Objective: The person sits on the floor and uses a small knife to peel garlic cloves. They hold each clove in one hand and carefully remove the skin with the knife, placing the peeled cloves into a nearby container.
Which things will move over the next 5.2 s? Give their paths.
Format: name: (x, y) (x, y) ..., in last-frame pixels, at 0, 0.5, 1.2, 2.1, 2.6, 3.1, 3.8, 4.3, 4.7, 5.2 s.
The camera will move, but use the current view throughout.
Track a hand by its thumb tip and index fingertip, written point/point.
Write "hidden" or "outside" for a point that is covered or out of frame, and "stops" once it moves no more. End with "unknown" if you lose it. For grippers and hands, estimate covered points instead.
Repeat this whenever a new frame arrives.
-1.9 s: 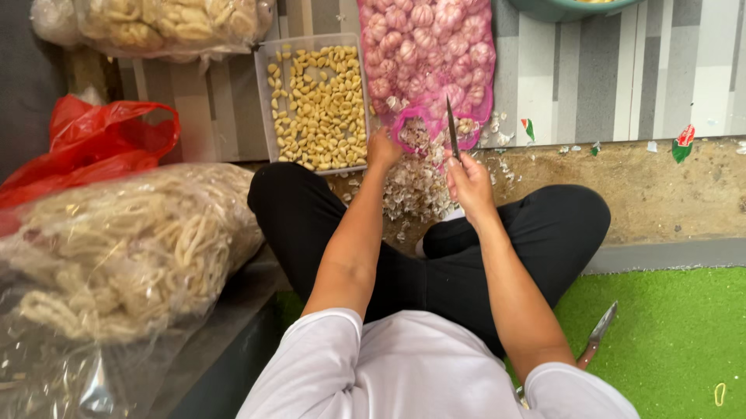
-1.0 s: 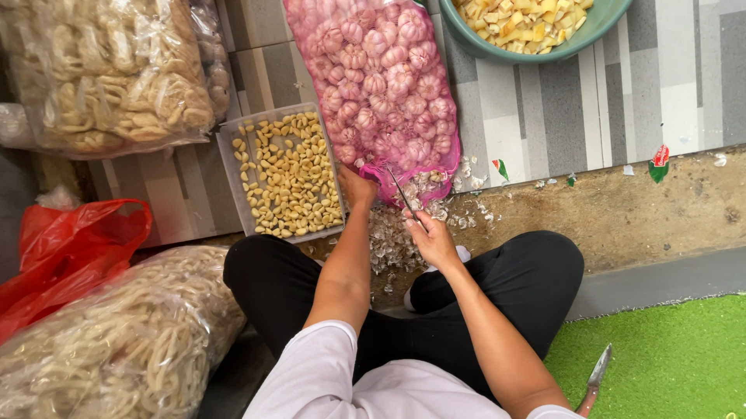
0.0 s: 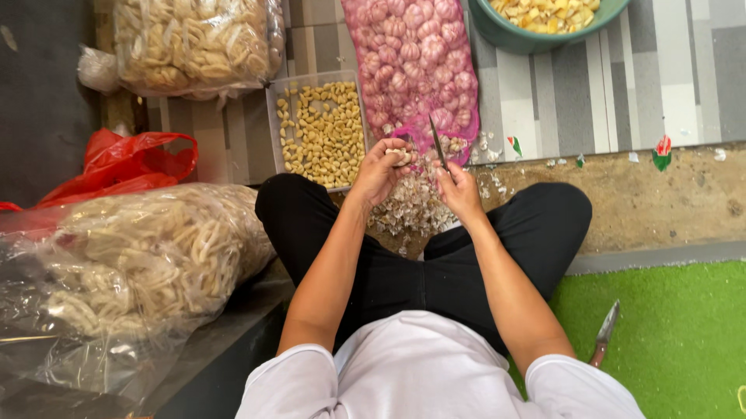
small knife with white handle: (441, 152) (433, 129) (442, 125) (439, 124) (416, 125) (419, 130) (421, 130) (448, 119) (424, 129) (423, 131)
handful of garlic cloves: (397, 155) (410, 143) (418, 145) (416, 140) (402, 140) (405, 142) stops
left hand: (401, 153)/(403, 144) (426, 139)/(418, 142) (425, 142)/(432, 141) (423, 140)/(426, 128) (413, 134)/(416, 132) (419, 138)/(418, 139) (418, 137)/(419, 129) stops
right hand: (439, 172)/(433, 165) (421, 155)/(424, 142) (427, 149)/(428, 141) (426, 149)/(423, 137) (426, 152)/(425, 127) (428, 152)/(424, 134) (431, 152)/(425, 136) (454, 140)/(447, 134) (435, 153)/(429, 131) (432, 154)/(427, 133)

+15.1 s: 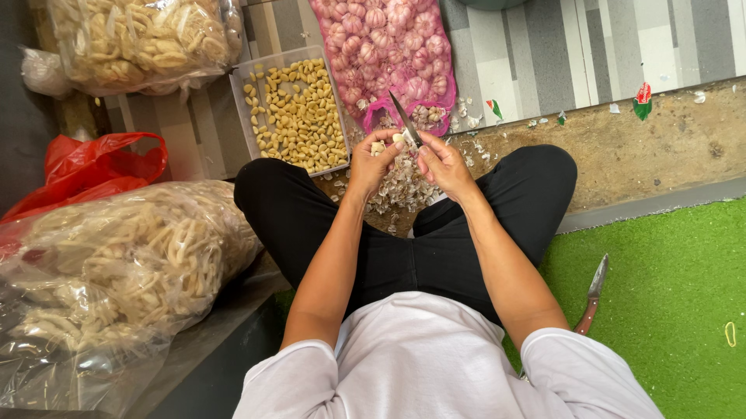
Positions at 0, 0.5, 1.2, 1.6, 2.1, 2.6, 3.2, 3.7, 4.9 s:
small knife with white handle: (409, 128) (405, 139) (405, 136) (406, 137) (407, 136) (404, 138) (410, 129) (414, 138) (427, 129)
handful of garlic cloves: (388, 143) (392, 147) (393, 146) (392, 144) (391, 144) (390, 144) (386, 143) (349, 144) (396, 148)
left hand: (401, 145)/(398, 134) (403, 147)/(405, 139) (402, 148)/(405, 137) (401, 147)/(403, 139) (401, 147)/(403, 137) (400, 144)/(400, 137) (394, 144)/(397, 133) (334, 126)/(343, 123) (405, 149)/(402, 135)
right hand: (421, 151)/(412, 132) (416, 159)/(408, 139) (416, 157)/(408, 138) (416, 159)/(409, 137) (416, 154)/(409, 134) (414, 159)/(408, 138) (420, 152)/(413, 136) (423, 158)/(417, 147) (413, 155)/(416, 150)

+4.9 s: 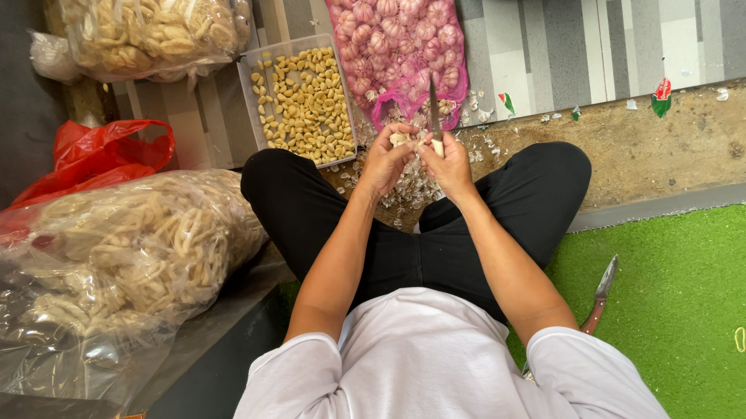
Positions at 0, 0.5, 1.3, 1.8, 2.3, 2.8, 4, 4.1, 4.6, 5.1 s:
small knife with white handle: (436, 122) (425, 124) (414, 127) (415, 126) (412, 128) (414, 127) stops
right hand: (420, 148)/(424, 143) (427, 144)/(418, 133) stops

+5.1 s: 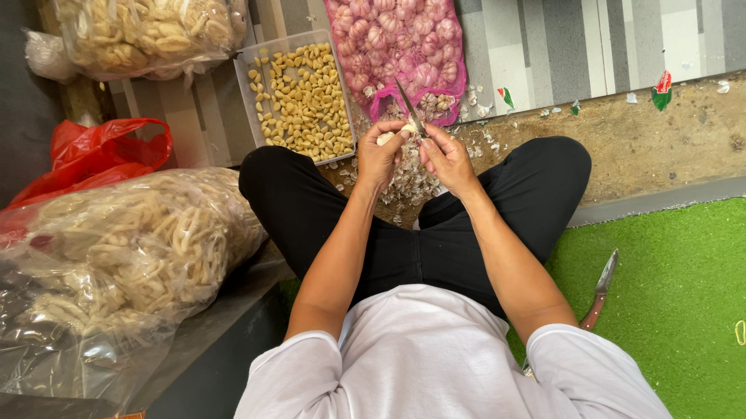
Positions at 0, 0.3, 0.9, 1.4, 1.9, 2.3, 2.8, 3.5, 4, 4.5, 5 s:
small knife with white handle: (415, 118) (414, 122) (412, 124) (415, 126) (446, 53) (435, 93) (440, 130) (404, 204) (436, 168) (472, 129) (450, 148)
handful of garlic cloves: (396, 134) (395, 132) (395, 132) (396, 130) (385, 79) (384, 79) (396, 110) (392, 202) (417, 169) (450, 126) (431, 152)
left hand: (405, 133)/(403, 125) (402, 130)/(400, 119) (405, 132)/(403, 118) (405, 130)/(403, 119) (391, 77)/(388, 63) (382, 72)/(381, 53) (403, 106)/(402, 89) (390, 190)/(397, 186) (419, 153)/(422, 141) (463, 127)/(463, 114) (438, 153)/(442, 144)
right hand: (425, 143)/(417, 125) (423, 145)/(417, 125) (421, 148)/(416, 125) (420, 146)/(417, 124) (433, 82)/(440, 88) (428, 117)/(433, 122) (435, 148)/(440, 146) (394, 212)/(396, 208) (428, 164)/(422, 167) (479, 128)/(475, 111) (457, 155)/(447, 139)

